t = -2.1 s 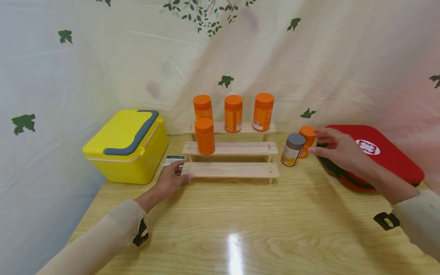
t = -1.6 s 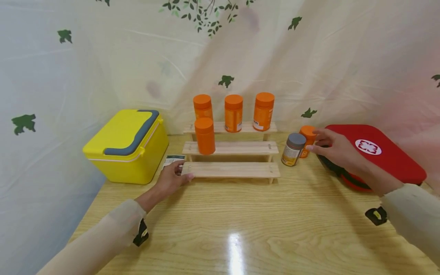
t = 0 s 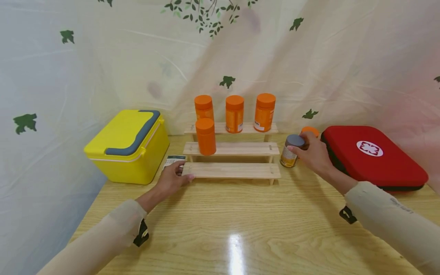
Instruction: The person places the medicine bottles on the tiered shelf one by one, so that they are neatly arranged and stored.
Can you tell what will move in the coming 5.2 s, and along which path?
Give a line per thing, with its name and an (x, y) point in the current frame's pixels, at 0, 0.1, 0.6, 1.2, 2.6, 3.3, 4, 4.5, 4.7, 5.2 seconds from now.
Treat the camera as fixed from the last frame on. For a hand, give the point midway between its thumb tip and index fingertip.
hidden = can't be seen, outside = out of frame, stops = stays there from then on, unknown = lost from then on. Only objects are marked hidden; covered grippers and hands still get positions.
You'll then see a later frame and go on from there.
gray-capped medicine bottle: (291, 151) (292, 151) (292, 152) (307, 147) (263, 135) (241, 136) (237, 137) stops
right hand: (295, 141) (295, 141) (296, 141) (311, 136) (266, 123) (242, 125) (236, 126) stops

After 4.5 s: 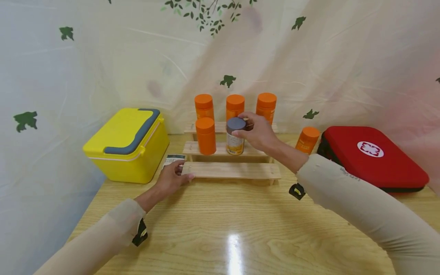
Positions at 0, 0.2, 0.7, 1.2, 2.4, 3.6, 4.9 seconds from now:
right hand: (236, 126) (236, 125) (238, 124) (269, 131) (318, 129) (309, 133) (312, 133)

